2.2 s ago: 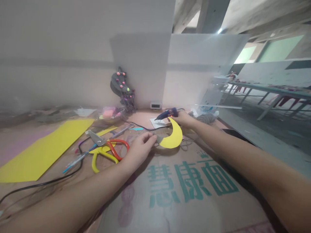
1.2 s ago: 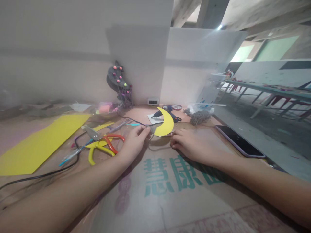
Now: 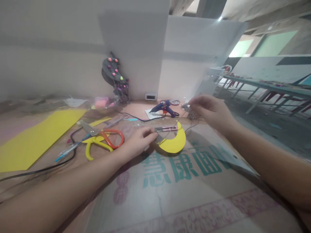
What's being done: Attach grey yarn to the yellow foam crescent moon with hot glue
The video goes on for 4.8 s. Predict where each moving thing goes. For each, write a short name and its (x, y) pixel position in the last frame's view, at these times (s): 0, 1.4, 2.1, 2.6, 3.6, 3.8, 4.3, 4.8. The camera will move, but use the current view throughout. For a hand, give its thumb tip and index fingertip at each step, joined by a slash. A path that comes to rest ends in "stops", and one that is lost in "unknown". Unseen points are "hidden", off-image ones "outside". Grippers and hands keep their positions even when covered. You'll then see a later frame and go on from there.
yellow foam crescent moon: (178, 142) (182, 138) (182, 132) (180, 131) (180, 127) stops
left hand: (159, 134)/(154, 140) (159, 134)/(157, 130) (165, 144)/(162, 136) (162, 143)/(160, 141) (159, 143)/(158, 141) stops
right hand: (192, 106)/(189, 105) (166, 137)/(165, 137) (169, 136)/(167, 135) (170, 138)/(167, 136) (169, 136)/(167, 139) (169, 136)/(168, 140) (170, 136)/(170, 142) (170, 136)/(171, 143)

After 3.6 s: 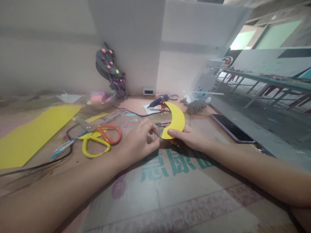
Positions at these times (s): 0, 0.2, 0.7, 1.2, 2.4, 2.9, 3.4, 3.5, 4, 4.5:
yellow foam crescent moon: (178, 121) (178, 121) (178, 121) (179, 121) (181, 139) (181, 139) (178, 130) (173, 120) (177, 115) (176, 116)
left hand: (157, 138)/(155, 136) (158, 139)/(155, 135) (157, 139)/(156, 136) (156, 138)/(157, 135) (158, 129)/(150, 138) (158, 128)/(150, 138) (154, 124)/(148, 134) (150, 120)/(146, 130) (155, 126)/(155, 113) (157, 131)/(158, 121)
right hand: (167, 130)/(165, 134) (167, 131)/(166, 135) (167, 131)/(168, 136) (167, 130)/(169, 138) (164, 130)/(165, 133) (166, 129)/(168, 132) (169, 130)/(165, 123) (171, 128)/(166, 122) (169, 125)/(172, 134) (169, 126)/(172, 135)

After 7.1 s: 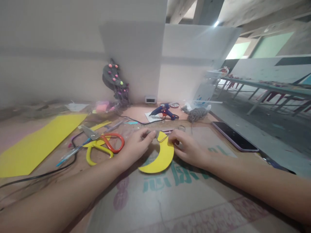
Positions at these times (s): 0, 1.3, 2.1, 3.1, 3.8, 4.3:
yellow foam crescent moon: (164, 159) (167, 171) (166, 167) stops
grey yarn strand: (162, 140) (167, 154) stops
pink utility knife: (166, 131) (166, 131) (167, 129) (168, 138) stops
left hand: (157, 131)/(156, 138) (164, 144)/(160, 152) (163, 141)/(158, 149) stops
right hand: (171, 145)/(170, 145) (166, 139)/(167, 142) (173, 129)/(170, 130) (172, 139)/(169, 136) stops

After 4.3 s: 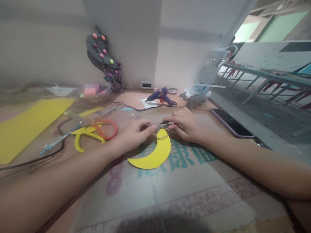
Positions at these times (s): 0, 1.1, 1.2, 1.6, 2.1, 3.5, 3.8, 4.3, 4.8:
yellow foam crescent moon: (161, 154) (161, 155) (161, 155) (161, 156) (161, 156) (158, 160) stops
blue hot glue gun: (159, 95) (159, 95) (159, 95) (159, 95) (159, 95) (159, 95) (159, 95) (160, 94) (165, 90)
pink utility knife: (166, 124) (169, 115) (169, 112) (159, 116) (158, 114) (131, 113) (122, 118) stops
right hand: (169, 127)/(164, 122) (170, 118)/(164, 112) (169, 116)/(162, 107) (169, 117)/(164, 110) (167, 118)/(162, 114) (145, 118)/(148, 120) (151, 109)/(154, 112) (163, 105)/(167, 99) (164, 98)/(166, 102)

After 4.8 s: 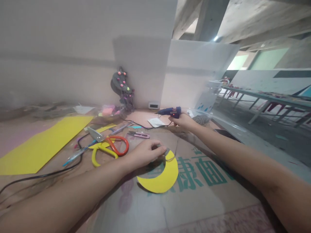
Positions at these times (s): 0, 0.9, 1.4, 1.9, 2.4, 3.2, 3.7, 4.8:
yellow foam crescent moon: (168, 178) (165, 163) stops
blue hot glue gun: (171, 112) (188, 143) (187, 144) (187, 145) (187, 144) (187, 144) (188, 143) (188, 140)
grey yarn strand: (171, 159) (167, 147) (166, 148) (166, 149) (167, 149) (166, 148) (166, 147) (165, 145)
left hand: (167, 148)/(162, 157) (161, 137)/(157, 145) stops
right hand: (170, 119)/(172, 122) (183, 150)/(180, 150) (183, 150)/(185, 154) (182, 150)/(182, 151) (182, 150)/(184, 151) (182, 149)/(185, 152) (182, 148)/(185, 153) (182, 145)/(182, 148)

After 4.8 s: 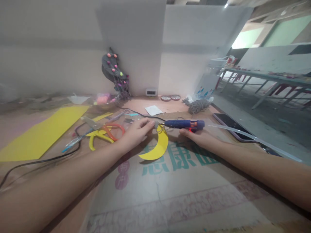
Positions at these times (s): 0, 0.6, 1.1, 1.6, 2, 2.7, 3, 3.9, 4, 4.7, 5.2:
blue hot glue gun: (183, 124) (183, 123) (186, 118) (205, 95) (165, 95) (156, 99) stops
left hand: (156, 123)/(152, 130) (156, 123)/(152, 131) (156, 123)/(152, 130) (159, 126)/(157, 133) (159, 126)/(157, 135) (159, 127)/(157, 135) (159, 126)/(156, 135) (158, 123)/(155, 131) (158, 123)/(155, 131) (159, 126)/(155, 135) (159, 127)/(155, 136)
right hand: (178, 130)/(179, 132) (177, 129)/(177, 131) (182, 122)/(184, 132) (197, 104)/(193, 108) (162, 102)/(161, 104) (154, 102)/(159, 104) (158, 104)/(161, 103) (164, 131)/(166, 135) (164, 132)/(166, 136) (169, 123)/(168, 128) (169, 127)/(163, 117)

